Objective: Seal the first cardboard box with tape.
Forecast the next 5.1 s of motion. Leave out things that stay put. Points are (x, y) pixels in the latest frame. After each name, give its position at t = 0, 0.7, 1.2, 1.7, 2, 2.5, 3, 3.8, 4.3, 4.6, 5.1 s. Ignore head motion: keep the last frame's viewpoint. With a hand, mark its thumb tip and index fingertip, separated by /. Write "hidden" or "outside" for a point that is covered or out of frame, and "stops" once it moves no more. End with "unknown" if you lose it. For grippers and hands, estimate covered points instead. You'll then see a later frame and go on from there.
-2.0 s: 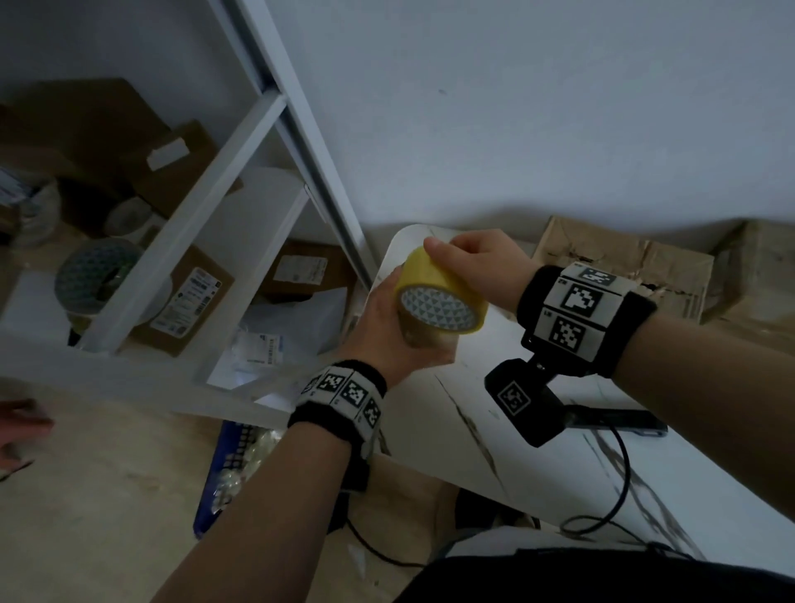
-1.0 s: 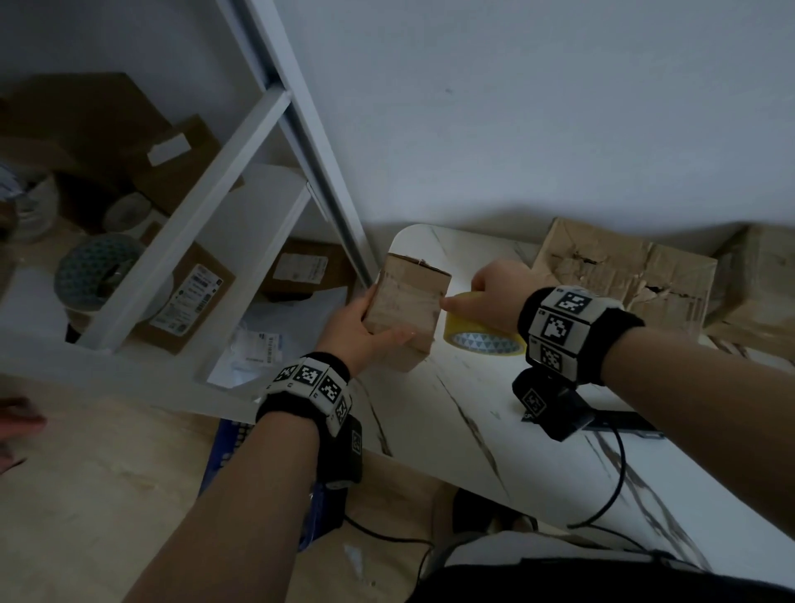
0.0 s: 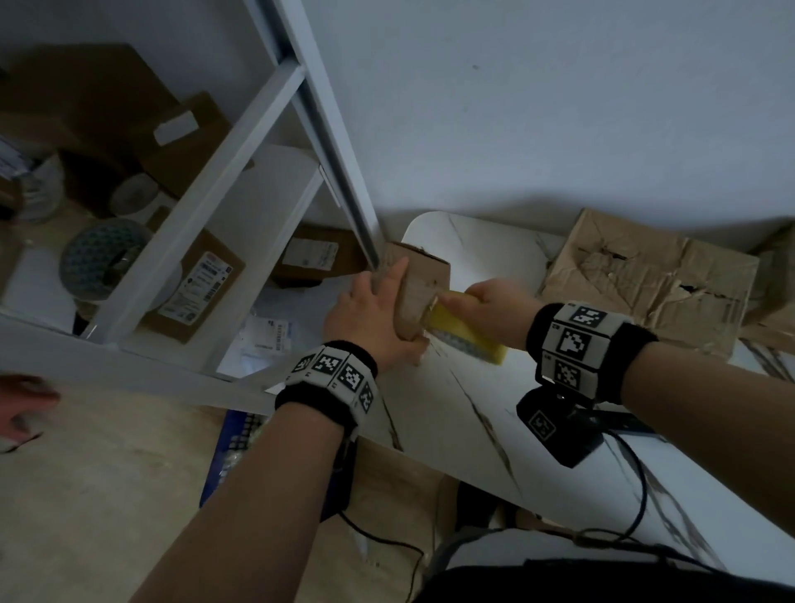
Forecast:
yellow tape roll: (465, 332) (458, 354) (476, 392) (450, 381) (448, 380) (444, 379) (440, 383) (430, 374) (432, 378) (433, 375) (421, 378)
small cardboard box: (414, 287) (444, 283) (485, 316) (471, 309) (455, 311) stops
black utility knife: (625, 424) (625, 424) (571, 422) (562, 353) (486, 298) (457, 281) (462, 281) (472, 336) (446, 356) (475, 364) (476, 341)
left hand: (429, 338)/(398, 253) (421, 334)/(429, 245) (447, 350)/(481, 270) (434, 326)/(444, 267) (431, 322)/(421, 254) (456, 330)/(426, 332) (475, 325)/(439, 329) (453, 326)/(431, 323) (444, 324)/(429, 321) (447, 320)/(432, 320) (437, 324)/(423, 328)
right hand: (436, 289)/(461, 323) (488, 307)/(486, 349) (581, 433)/(579, 400) (553, 363)/(564, 346) (475, 303)/(490, 273) (451, 310)/(473, 275) (452, 309)/(474, 277) (497, 313)/(485, 322) (478, 329)/(477, 343) (514, 330)/(516, 351) (493, 329)/(500, 328)

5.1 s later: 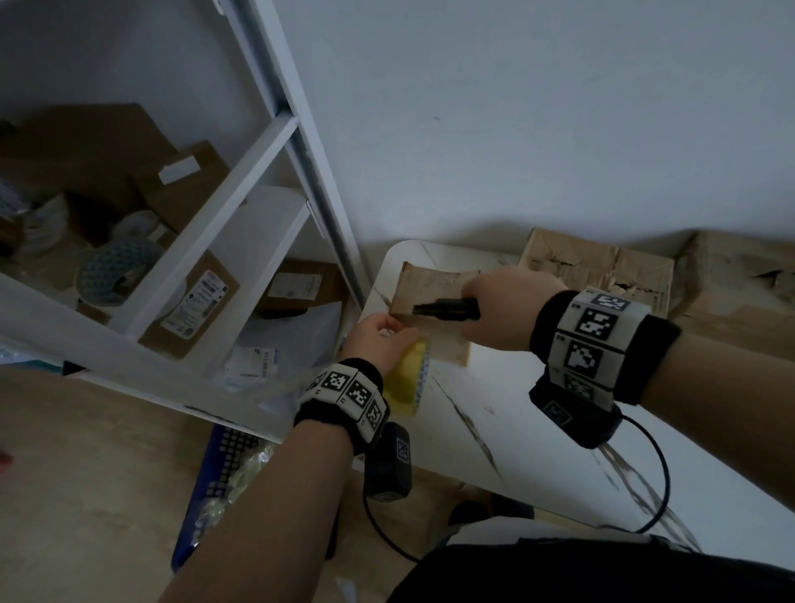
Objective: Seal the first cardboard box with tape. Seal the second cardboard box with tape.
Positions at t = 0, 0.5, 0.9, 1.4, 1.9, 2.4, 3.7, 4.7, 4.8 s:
small cardboard box: (434, 306) (422, 307) (427, 307) (430, 306) (435, 287) (442, 276) (447, 247) stops
black utility knife: (450, 310) (413, 298) (421, 297) (432, 319) (451, 316) (475, 302) (594, 369) hidden hidden
flat cardboard box with cracked seam: (599, 274) (599, 274) (599, 274) (599, 274) (599, 274) (599, 274) (610, 273) (708, 306) (701, 307)
left hand: (418, 324)/(406, 329) (417, 347)/(404, 340) (426, 387)/(436, 362) (438, 387)/(449, 371) (426, 342)/(411, 300) (438, 307)/(440, 281) (523, 302)/(531, 272) (573, 341)/(547, 311) (569, 343)/(547, 317)
right hand: (465, 316)/(471, 317) (425, 311)/(430, 294) (430, 324)/(440, 268) (454, 342)/(434, 278) (469, 332)/(457, 300) (475, 326)/(485, 307) (618, 395)/(585, 354) (677, 355)/(692, 305) (650, 357)/(659, 307)

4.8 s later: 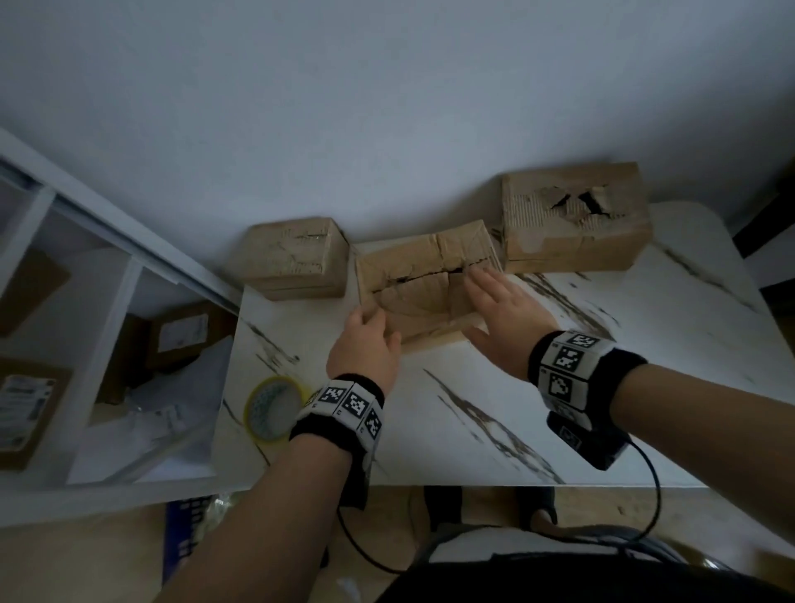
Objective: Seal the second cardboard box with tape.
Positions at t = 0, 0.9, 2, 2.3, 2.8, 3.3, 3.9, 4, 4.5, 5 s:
yellow tape roll: (277, 410) (277, 410) (277, 410) (277, 410) (278, 405) (276, 367) (311, 277) (322, 268) (363, 227) (409, 234)
flat cardboard box with cracked seam: (429, 285) (418, 284) (417, 280) (415, 282) (405, 309) stops
left hand: (394, 328)/(378, 306) (393, 337)/(369, 299) (418, 331)/(400, 284) (421, 332)/(395, 285) (309, 432)/(285, 397) (279, 371)/(282, 367) (308, 260)/(280, 203) (322, 249)/(308, 200) (352, 204)/(360, 179) (381, 200)/(378, 205)
right hand: (461, 321)/(464, 268) (419, 337)/(412, 282) (428, 337)/(421, 282) (419, 335)/(417, 280) (351, 361)/(330, 340) (321, 354)/(326, 344) (321, 284)/(333, 289) (330, 273)/(339, 278) (366, 227)/(381, 239) (405, 215)/(403, 220)

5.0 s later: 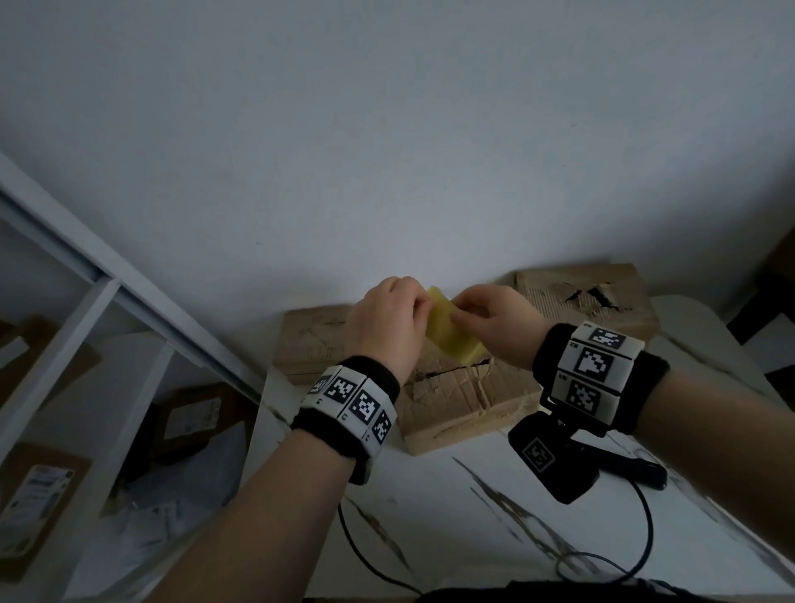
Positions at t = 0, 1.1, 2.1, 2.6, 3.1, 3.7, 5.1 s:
yellow tape roll: (452, 326) (545, 450) (503, 418) (496, 408) (485, 391) (517, 407) (522, 412)
flat cardboard box with cracked seam: (466, 393) (460, 382) (447, 419) (440, 411) stops
left hand: (428, 296)/(423, 300) (431, 387)/(411, 343) (465, 378)/(455, 356) (436, 344)/(435, 366) (412, 334)/(415, 352) (419, 334)/(410, 356) (411, 348)/(393, 367)
right hand: (448, 309)/(444, 312) (511, 382)/(513, 392) (467, 370)/(478, 379) (468, 355)/(496, 383) (456, 354)/(488, 367) (500, 372)/(511, 386) (493, 371)/(528, 397)

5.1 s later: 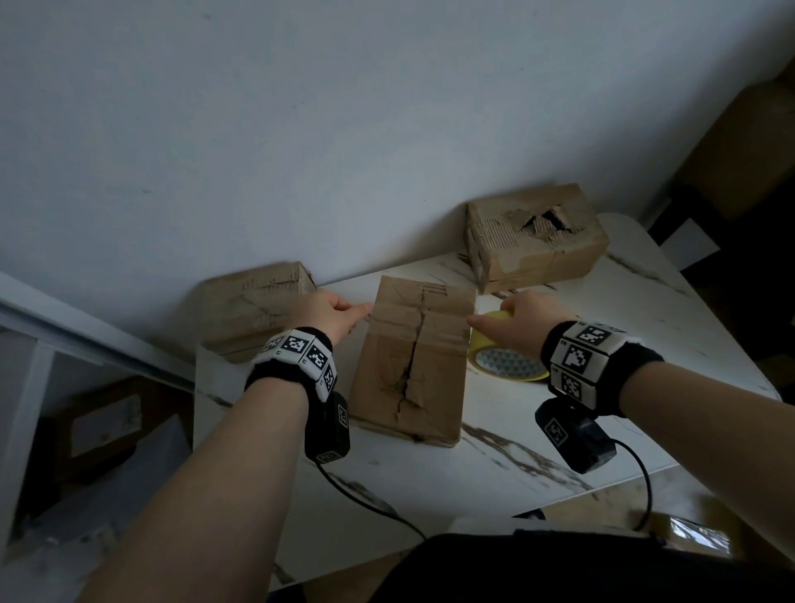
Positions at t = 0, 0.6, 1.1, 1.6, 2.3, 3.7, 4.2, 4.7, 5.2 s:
left hand: (372, 300)/(355, 324) (365, 316)/(367, 326) (364, 304)/(362, 312) (443, 365)/(401, 309) (474, 367)/(425, 314) (437, 359)/(397, 313) (441, 360)/(404, 313) (437, 363)/(397, 319) (472, 386)/(435, 325)

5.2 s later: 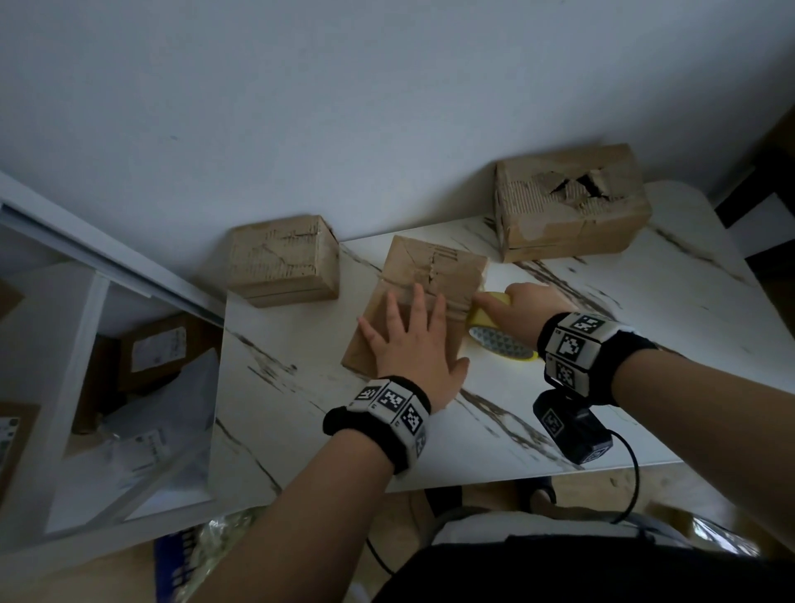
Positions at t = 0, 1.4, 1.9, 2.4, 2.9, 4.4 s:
yellow tape roll: (501, 328) (462, 346) (430, 304) (414, 252) (404, 258) (440, 347)
flat cardboard box with cracked seam: (419, 311) (399, 308) (375, 299) (378, 292) (388, 311) (392, 286)
left hand: (469, 353)/(440, 290) (401, 357)/(385, 291) (360, 307)/(348, 265) (353, 276)/(346, 258) (380, 282)/(352, 239) (418, 301)/(419, 263)
right hand: (473, 291)/(508, 313) (447, 325)/(457, 340) (415, 275)/(429, 285) (403, 224)/(425, 214) (399, 261)/(392, 199) (428, 346)/(429, 291)

